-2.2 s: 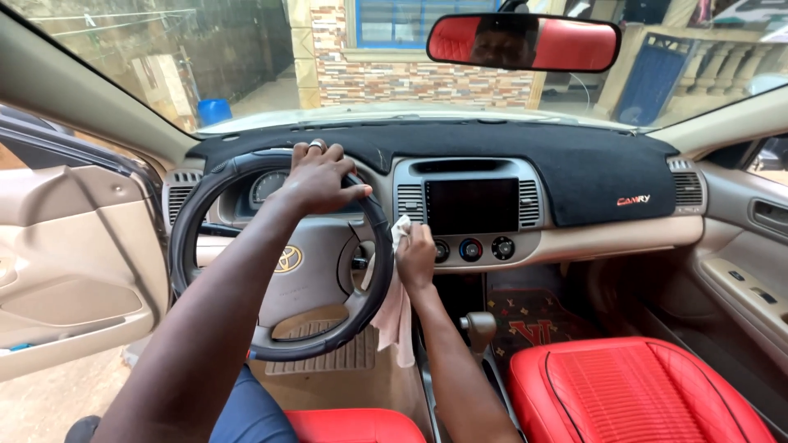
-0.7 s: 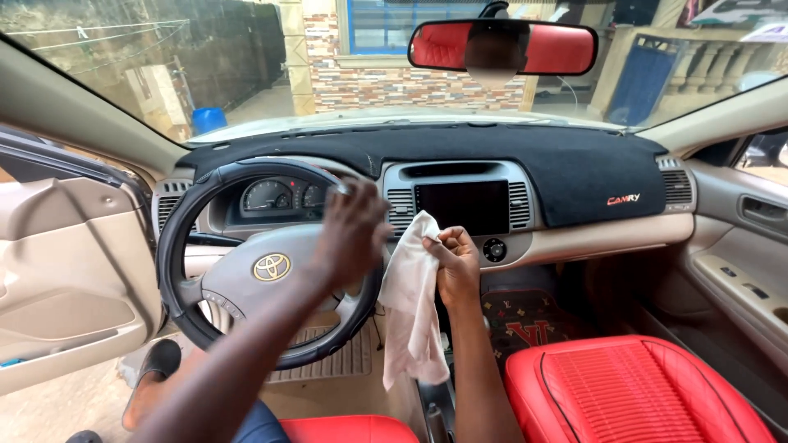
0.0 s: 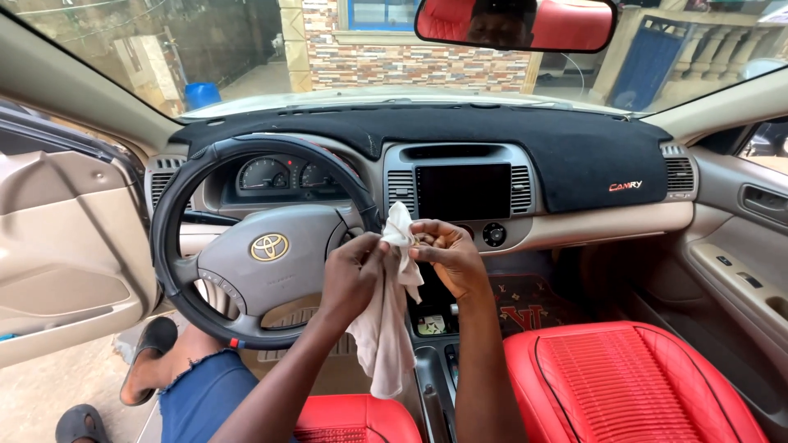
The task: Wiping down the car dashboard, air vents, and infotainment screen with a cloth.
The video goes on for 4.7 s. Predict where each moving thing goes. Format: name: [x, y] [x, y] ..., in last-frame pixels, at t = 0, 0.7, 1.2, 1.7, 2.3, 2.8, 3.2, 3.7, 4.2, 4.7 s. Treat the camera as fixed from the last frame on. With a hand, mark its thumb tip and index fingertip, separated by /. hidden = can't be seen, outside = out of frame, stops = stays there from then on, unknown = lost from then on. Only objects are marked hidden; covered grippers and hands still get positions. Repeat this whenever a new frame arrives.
white cloth: [387, 302] [364, 302] [367, 332] [361, 334] [343, 347] [380, 305] [374, 304] [370, 310] [370, 321] [400, 332]
small thin yellow tool: hidden [427, 251] [421, 228] [427, 247] hidden hidden hidden hidden hidden hidden
left hand: [383, 243]/[385, 240] [366, 236]/[375, 242] [395, 264]/[385, 278] [385, 275]/[374, 277] [378, 239]/[367, 248] [367, 224]/[360, 204] [362, 227]/[360, 230] [357, 246]/[360, 239] [361, 249]/[366, 237] [365, 243]/[362, 240]
right hand: [416, 252]/[416, 230] [439, 242]/[429, 241] [439, 234]/[433, 227] [415, 253]/[416, 245] [363, 272]/[364, 270] [393, 239]/[388, 237] [389, 244]/[384, 239] [397, 246]/[391, 237] [375, 274]/[362, 259] [385, 257]/[375, 259]

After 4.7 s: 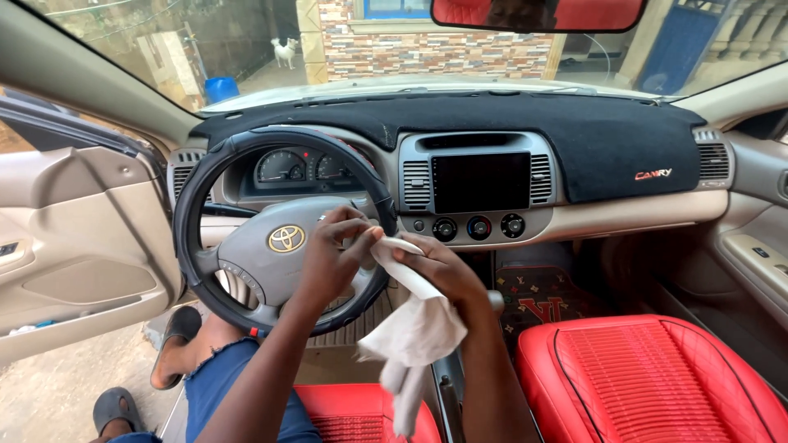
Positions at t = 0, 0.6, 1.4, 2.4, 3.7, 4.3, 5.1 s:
white cloth: [412, 324] [453, 314] [484, 314] [481, 312] [429, 252] [432, 241] [423, 250]
left hand: [377, 235]/[374, 232] [409, 172]/[406, 163] [412, 171]/[409, 161] [415, 166]/[410, 162] [330, 135]/[294, 119] [329, 139]/[295, 118] [331, 146]/[296, 123]
right hand: [398, 249]/[387, 251] [428, 254]/[424, 258] [454, 250]/[444, 254] [450, 250]/[444, 256] [414, 195]/[419, 191] [424, 189]/[428, 185] [416, 191]/[421, 187]

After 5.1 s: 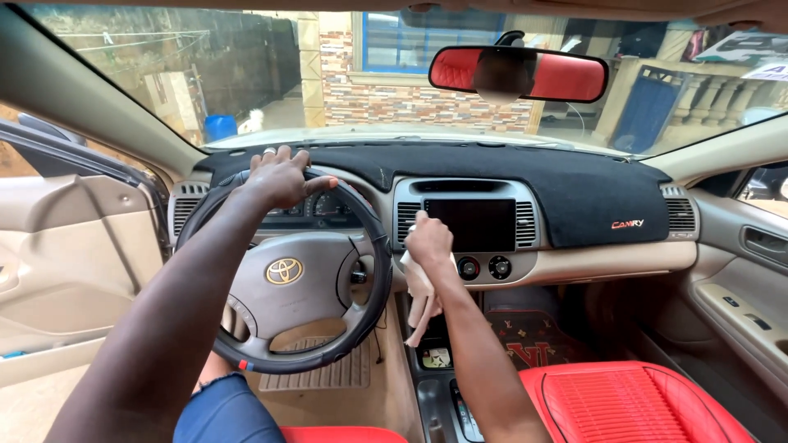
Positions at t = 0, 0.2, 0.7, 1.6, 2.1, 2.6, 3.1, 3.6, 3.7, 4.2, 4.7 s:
white cloth: [420, 285] [422, 281] [422, 278] [418, 280] [420, 271] [421, 274] [416, 273] [412, 265] [416, 266] [426, 289] [417, 297]
right hand: [415, 228]/[419, 225] [416, 224]/[418, 221] [417, 227]/[420, 223] [418, 225]/[423, 220] [418, 220]/[425, 214] [414, 221]/[416, 217] [412, 218]/[414, 214] [414, 210]/[417, 206] [419, 211]/[423, 207] [422, 237]/[426, 232] [412, 250]/[421, 208]

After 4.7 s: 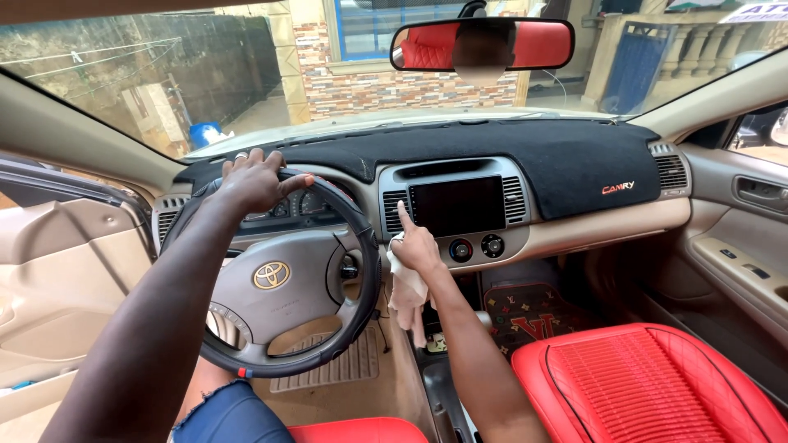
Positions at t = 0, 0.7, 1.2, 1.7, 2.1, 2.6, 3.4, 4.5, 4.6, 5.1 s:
white cloth: [406, 288] [406, 295] [407, 294] [407, 291] [407, 291] [407, 290] [429, 291] [517, 263] [525, 261] [531, 258]
right hand: [397, 240]/[402, 197] [395, 245]/[403, 205] [397, 243]/[401, 206] [395, 242]/[401, 202] [395, 243]/[400, 203] [394, 243]/[397, 202] [419, 242]/[415, 214] [521, 211]/[524, 209] [532, 205]/[535, 205] [542, 207]/[540, 204]

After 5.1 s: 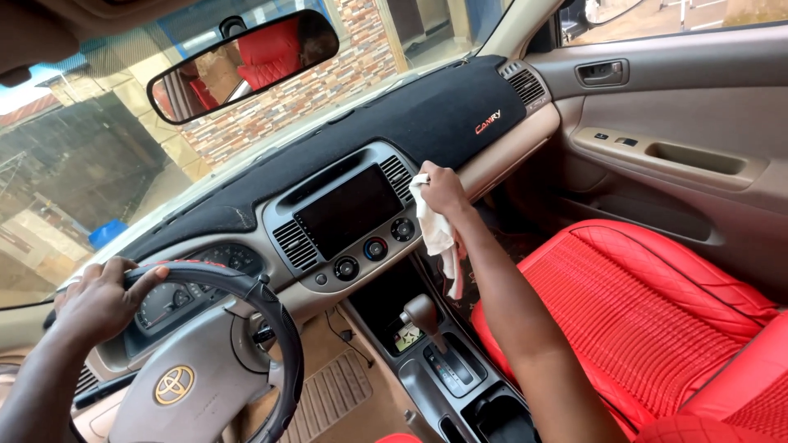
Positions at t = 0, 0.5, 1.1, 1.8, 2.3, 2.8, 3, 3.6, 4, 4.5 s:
white cloth: [436, 231] [429, 233] [423, 230] [430, 227] [425, 233] [423, 222] [426, 222] [427, 223] [426, 221] [423, 218]
right hand: [423, 179]/[421, 176] [416, 176]/[420, 175] [412, 178]/[410, 174] [416, 170]/[420, 169] [407, 184]/[405, 180] [407, 170]/[409, 168] [410, 169]/[414, 164] [412, 172]/[414, 168] [411, 163]/[413, 160] [406, 164]/[410, 162]

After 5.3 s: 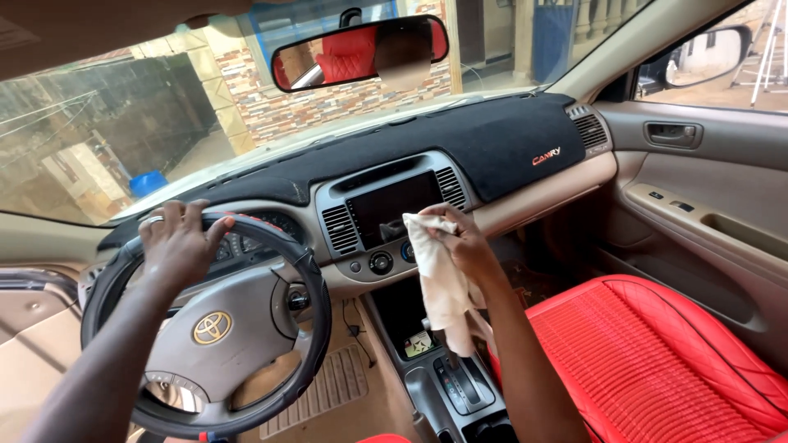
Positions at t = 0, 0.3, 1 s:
white cloth: [442, 281] [410, 291] [401, 298]
left hand: [232, 223]/[202, 204] [242, 231]/[219, 203] [352, 292]/[327, 246]
right hand: [431, 229]/[423, 217] [418, 256]/[391, 242] [396, 257]/[376, 243]

